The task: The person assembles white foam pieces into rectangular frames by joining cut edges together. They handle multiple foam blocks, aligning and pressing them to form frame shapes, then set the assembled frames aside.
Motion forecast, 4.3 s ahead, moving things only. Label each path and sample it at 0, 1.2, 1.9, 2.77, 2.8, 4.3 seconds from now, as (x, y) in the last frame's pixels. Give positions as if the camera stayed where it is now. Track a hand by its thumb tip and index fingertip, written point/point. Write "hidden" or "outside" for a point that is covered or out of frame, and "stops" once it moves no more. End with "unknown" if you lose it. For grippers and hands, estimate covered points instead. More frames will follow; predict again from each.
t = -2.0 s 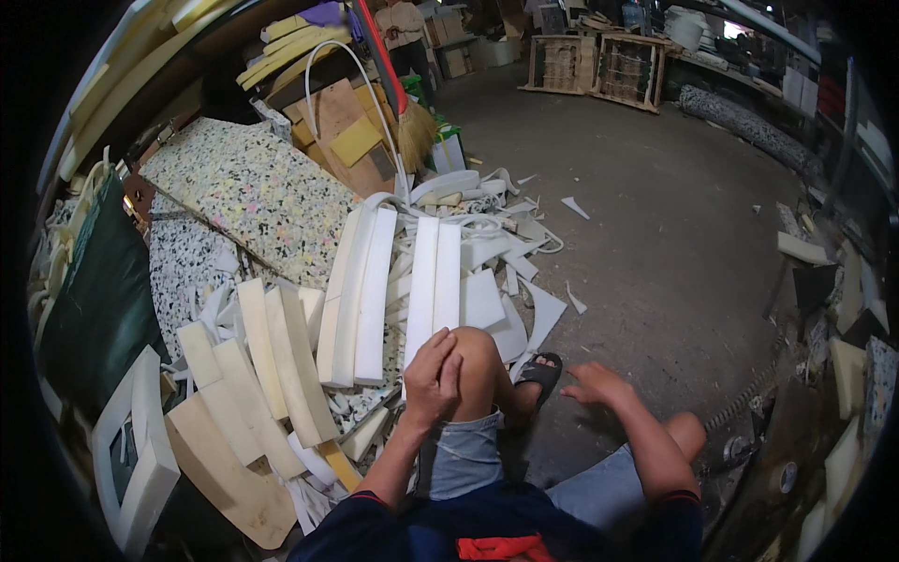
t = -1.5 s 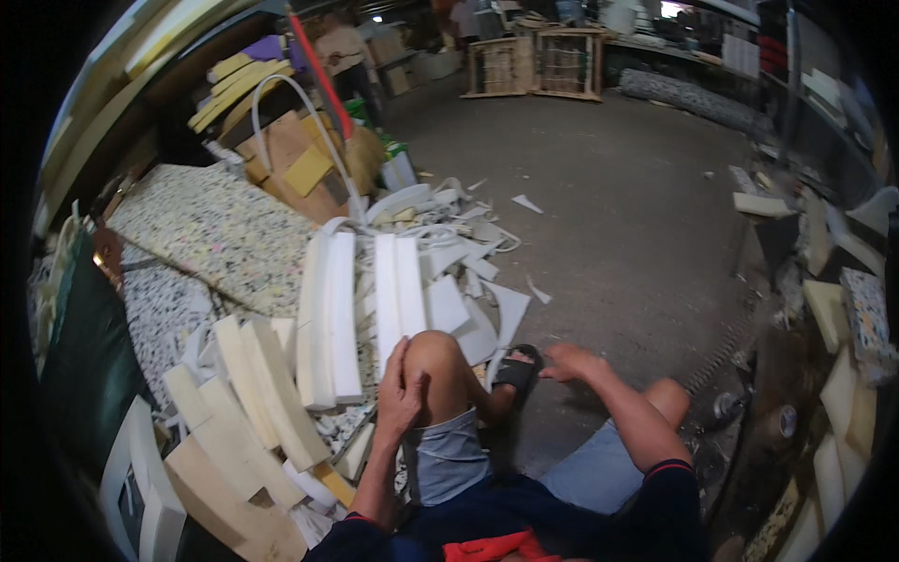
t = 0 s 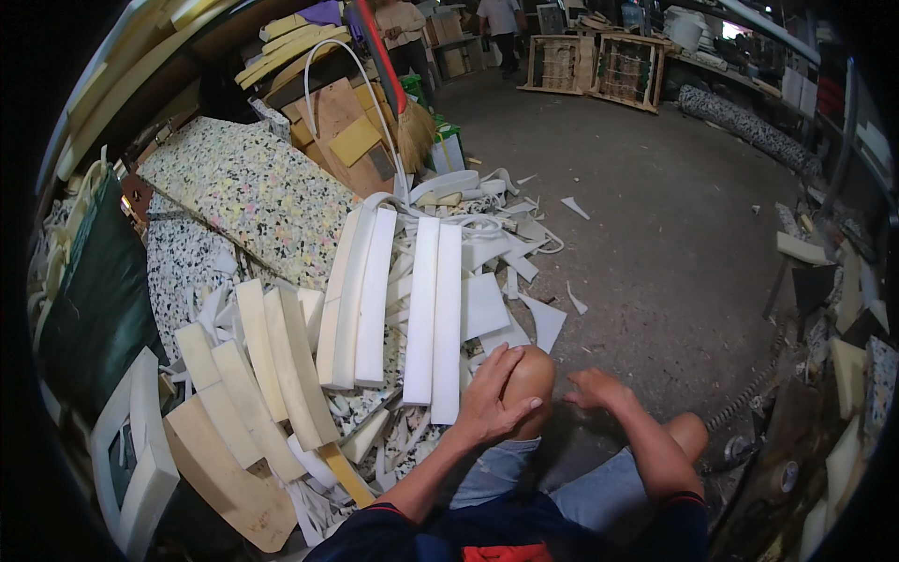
left hand: (536, 399)/(516, 350) (473, 362)/(460, 337) (472, 360)/(459, 335) (468, 365)/(456, 342) (468, 365)/(455, 341) (460, 356)/(452, 336)

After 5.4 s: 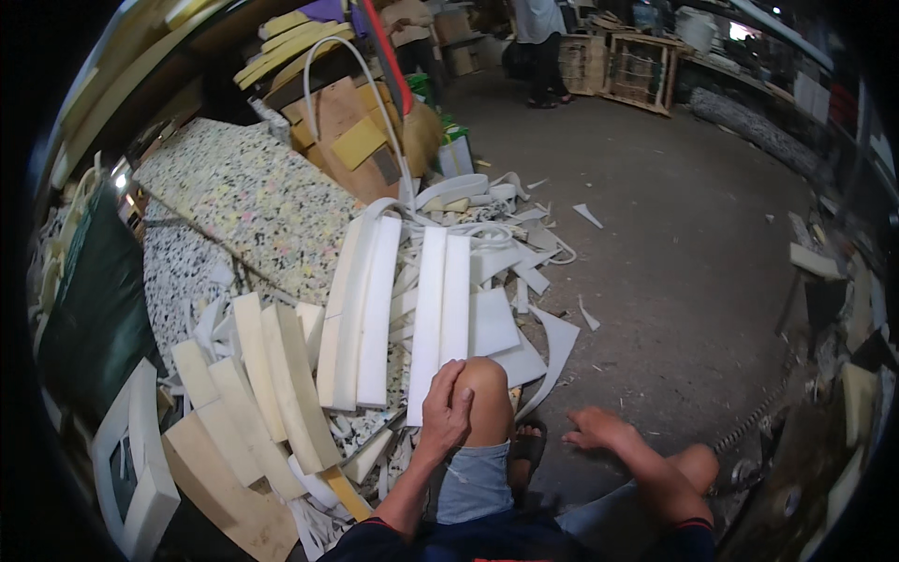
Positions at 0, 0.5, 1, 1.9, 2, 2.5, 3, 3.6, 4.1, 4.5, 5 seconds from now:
left hand: (466, 389)/(458, 366) (466, 388)/(457, 364) (453, 375)/(455, 357) (491, 408)/(468, 366) (480, 402)/(468, 367) (440, 393)/(444, 389) (427, 389)/(439, 385) (431, 390)/(443, 383) (451, 391)/(443, 373) (418, 393)/(428, 379) (483, 395)/(471, 375)

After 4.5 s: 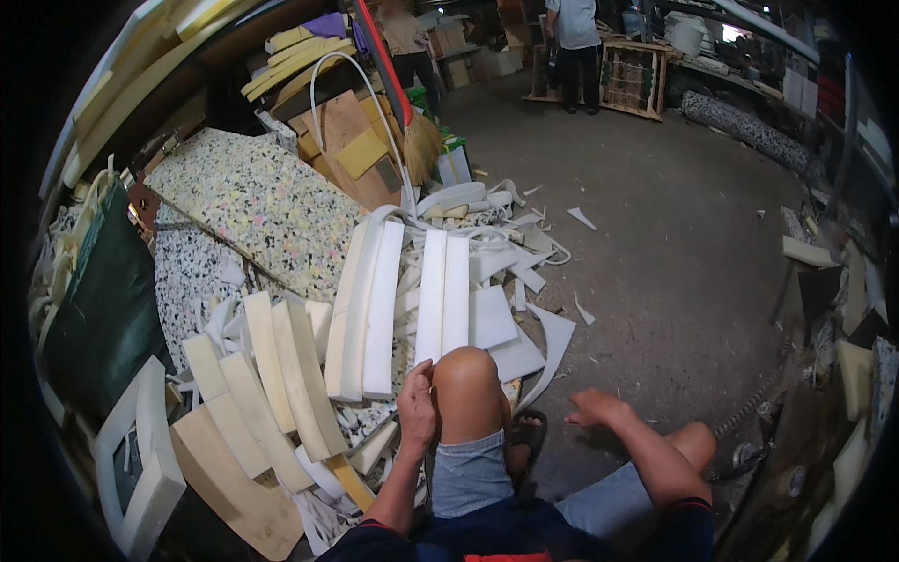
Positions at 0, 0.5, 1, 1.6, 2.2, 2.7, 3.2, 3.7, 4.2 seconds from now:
left hand: (423, 374)/(432, 364) (484, 378)/(472, 361) (477, 378)/(472, 363) (498, 374)/(493, 361) (510, 368)/(505, 357) (481, 368)/(492, 371) (463, 365)/(477, 363) (463, 368)/(476, 368) (470, 365)/(480, 364)
right hand: (567, 422)/(576, 408) (570, 423)/(578, 407) (565, 423)/(573, 407) (577, 433)/(586, 414) (598, 437)/(608, 420) (598, 437)/(608, 421) (593, 439)/(605, 426) stops

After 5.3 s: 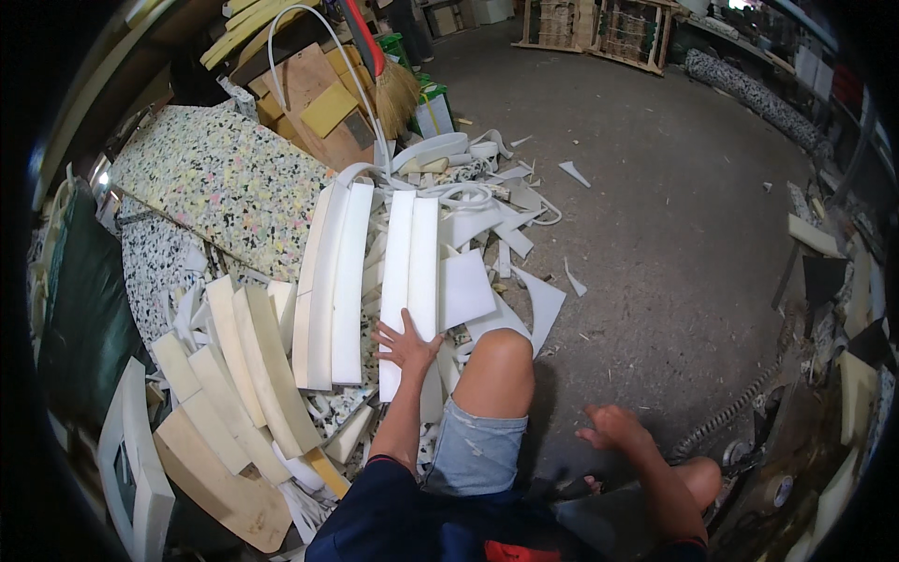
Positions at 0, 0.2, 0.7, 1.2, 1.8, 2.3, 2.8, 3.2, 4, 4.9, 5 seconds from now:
long white and cream foam block: (423, 295) (423, 295) (417, 309) (443, 301) (432, 305) (439, 302) (429, 297) (432, 308) stops
curved white foam offcut: (544, 303) (544, 303) (544, 303) (544, 303) (544, 303) (544, 303) (544, 303) (544, 303) (544, 303) (584, 312) (581, 309)
left hand: (443, 342)/(400, 311) (444, 337)/(400, 305) (420, 333)/(389, 308) (455, 356)/(417, 322) (435, 341)/(405, 320) (447, 341)/(413, 317) (439, 338)/(407, 317) (450, 335)/(415, 316) (447, 341)/(409, 301) (494, 408)/(498, 394) (492, 413)/(496, 399)

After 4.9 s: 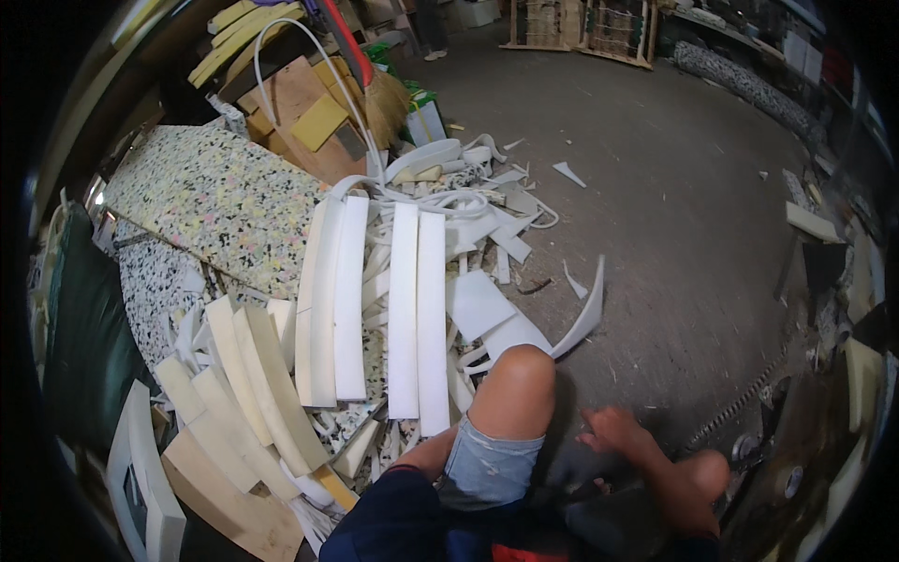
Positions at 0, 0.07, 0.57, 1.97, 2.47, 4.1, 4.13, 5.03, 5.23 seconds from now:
long cream foam block: (277, 391) (277, 391) (277, 391) (277, 385) (350, 343) (286, 390) stops
cream foam block with blue line: (199, 423) (199, 423) (199, 423) (199, 423) (199, 423) (186, 416) (178, 408) (559, 294) (572, 312)
curved white foam offcut: (586, 318) (583, 315) hidden (416, 473) (416, 473) (416, 473) (416, 473) hidden hidden
left hand: (500, 415)/(503, 400) (499, 421)/(502, 406) (468, 462)/(474, 455) (289, 403)/(254, 395) (326, 389)/(321, 366) (211, 441)/(185, 448) (204, 435)/(179, 441) (503, 312)/(538, 302) (523, 329)/(560, 322)
right hand: (580, 441)/(590, 420) (580, 441)/(590, 421) (578, 441)/(587, 417) (595, 429)/(601, 407) (502, 374)/(498, 330) (592, 386)/(598, 371) (593, 384)/(599, 369) (554, 337)/(604, 268) (564, 354)/(623, 282)

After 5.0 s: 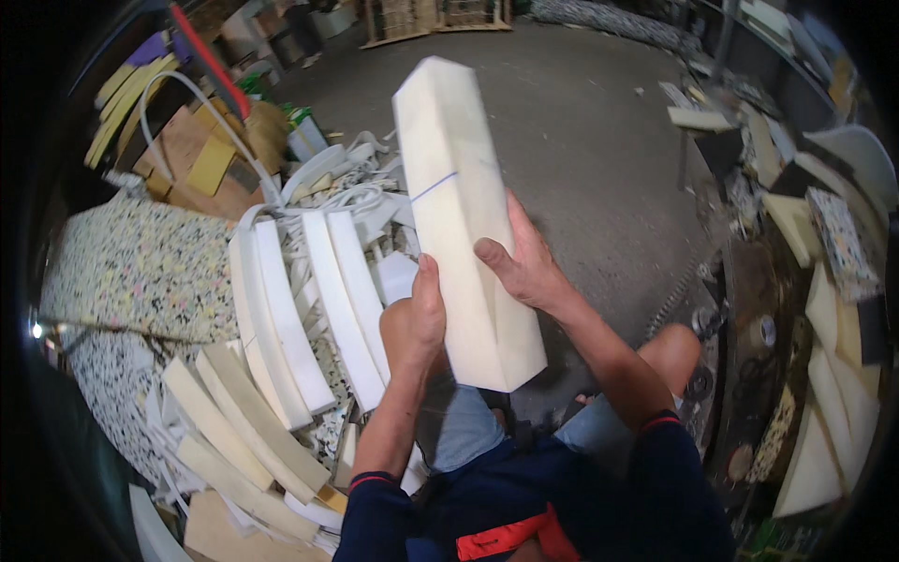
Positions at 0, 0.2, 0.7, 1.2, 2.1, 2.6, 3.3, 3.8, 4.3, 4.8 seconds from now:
long white and cream foam block: (360, 288) (360, 288) (360, 288) (360, 288) (366, 295) (382, 281) (339, 255) (427, 233) (418, 244) (415, 230)
long white foam block: (337, 312) (337, 312) (337, 312) (337, 312) (337, 312) (344, 304) (327, 308) (282, 320) stops
cream foam block with blue line: (464, 225) (487, 233) (558, 201) (502, 253) (566, 287) (546, 291) (542, 288) (562, 245) (575, 252) (590, 213)
left hand: (420, 251)/(449, 239) (442, 263)/(475, 252) (469, 314)/(446, 262) (494, 307)/(435, 254) (386, 316)/(352, 314) (402, 312)/(382, 303) (374, 310)/(311, 282) (407, 335)/(366, 288) (457, 181)/(403, 98) (451, 222)/(353, 105)
right hand: (468, 250)/(493, 187) (482, 260)/(514, 194) (575, 192)/(556, 180) (568, 282)/(577, 279) (587, 290)/(594, 262) (554, 301)/(574, 257) (550, 281)/(563, 230) (559, 232)/(552, 164) (575, 257)/(570, 156) (598, 242)/(602, 133)

